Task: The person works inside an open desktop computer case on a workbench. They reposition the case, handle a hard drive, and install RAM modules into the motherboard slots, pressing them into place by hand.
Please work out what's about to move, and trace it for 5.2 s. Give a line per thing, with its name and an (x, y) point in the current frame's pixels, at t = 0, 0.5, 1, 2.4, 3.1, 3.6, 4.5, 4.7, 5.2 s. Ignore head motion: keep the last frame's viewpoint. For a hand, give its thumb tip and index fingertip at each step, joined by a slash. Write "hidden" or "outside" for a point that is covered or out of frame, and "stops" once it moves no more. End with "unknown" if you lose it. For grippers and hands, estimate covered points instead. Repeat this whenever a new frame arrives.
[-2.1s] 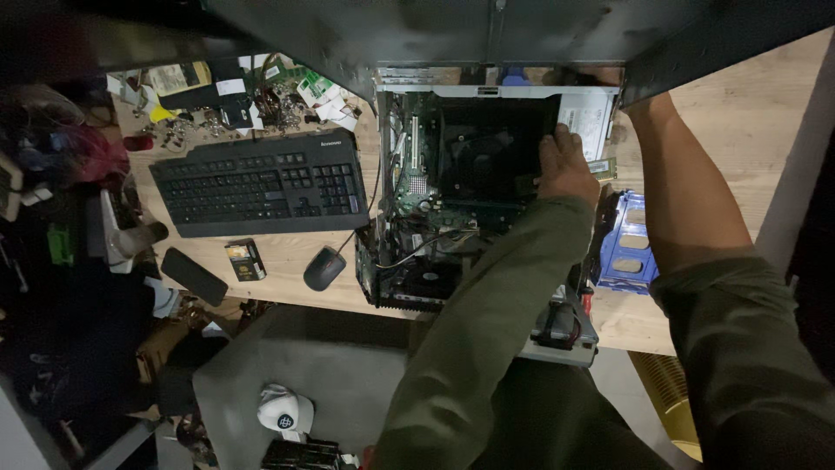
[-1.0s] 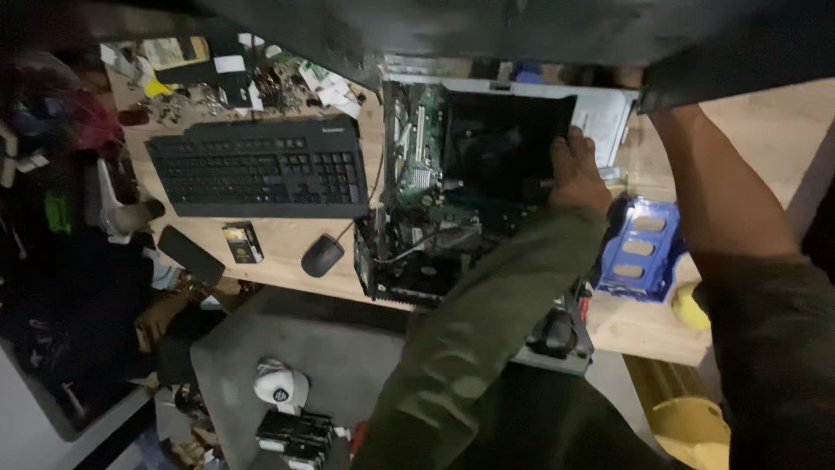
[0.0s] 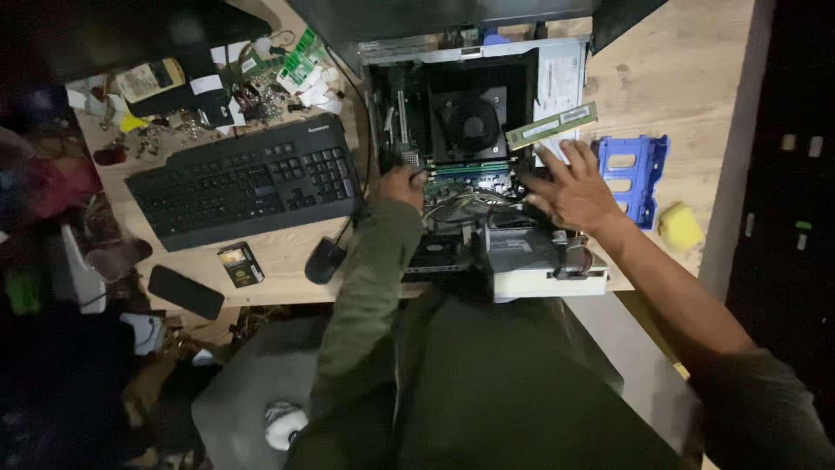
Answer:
left hand: (420, 172)/(416, 174) (440, 157)/(431, 169) (439, 164)/(428, 169) (439, 165)/(437, 158) (439, 173)/(438, 181) (442, 178)/(443, 173) (449, 181)/(450, 160) stops
right hand: (530, 198)/(525, 179) (525, 177)/(516, 152) (531, 180)/(520, 158) (516, 175)/(512, 166) (523, 182)/(522, 176) stops

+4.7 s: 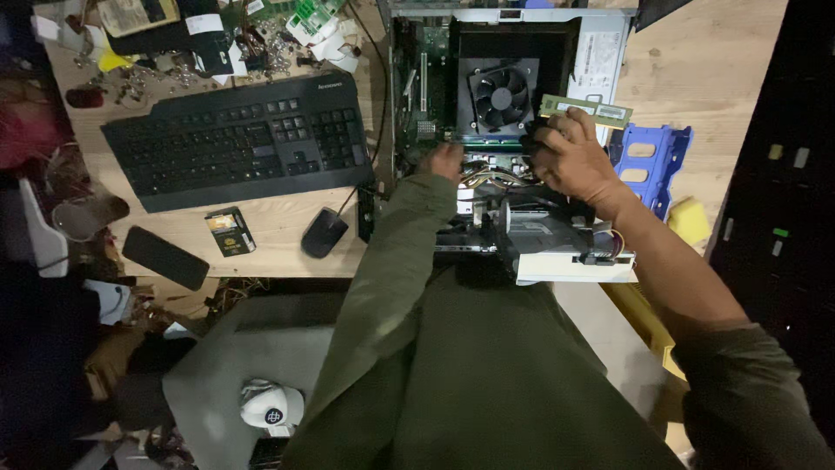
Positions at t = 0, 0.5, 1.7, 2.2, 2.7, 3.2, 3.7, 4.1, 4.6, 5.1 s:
green RAM module: (497, 146) (498, 146) (487, 151) (479, 152) (486, 159) (477, 141) hidden hidden hidden (496, 142)
left hand: (456, 159)/(459, 142) (460, 158)/(464, 144) (469, 162)/(462, 146) (466, 166)/(453, 159) (467, 171)/(450, 169) (466, 145)/(442, 145) (581, 173)/(606, 84) (570, 159)/(579, 87) (566, 168)/(579, 87) (508, 144)/(498, 100)
right hand: (539, 170)/(537, 165) (537, 168)/(532, 161) (538, 173)/(531, 162) (518, 179)/(522, 170) (509, 188)/(517, 189) (517, 164)/(512, 152) outside outside outside (596, 238)/(593, 227)

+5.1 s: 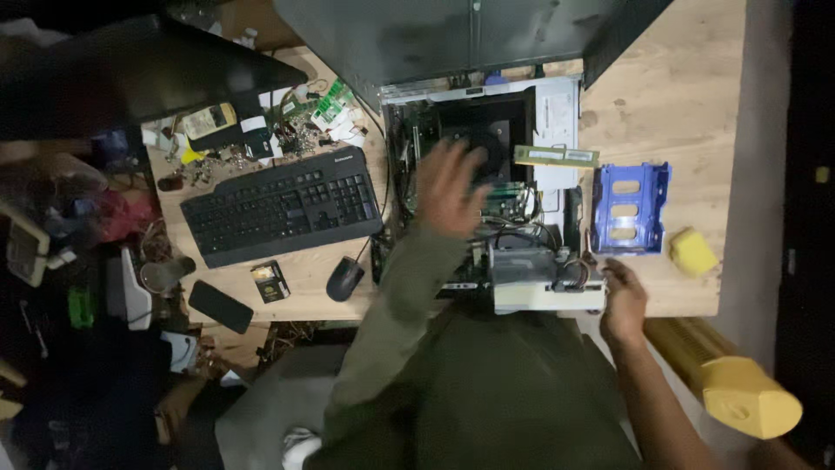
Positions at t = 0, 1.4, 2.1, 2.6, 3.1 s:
left hand: (490, 188)/(475, 153) (445, 294)/(447, 286) (444, 295)/(445, 288) (538, 378)/(520, 361) (526, 373)/(492, 357)
right hand: (606, 271)/(603, 261) (601, 269)/(586, 268) (602, 268)/(586, 267) (541, 395)/(517, 371) (522, 396)/(497, 373)

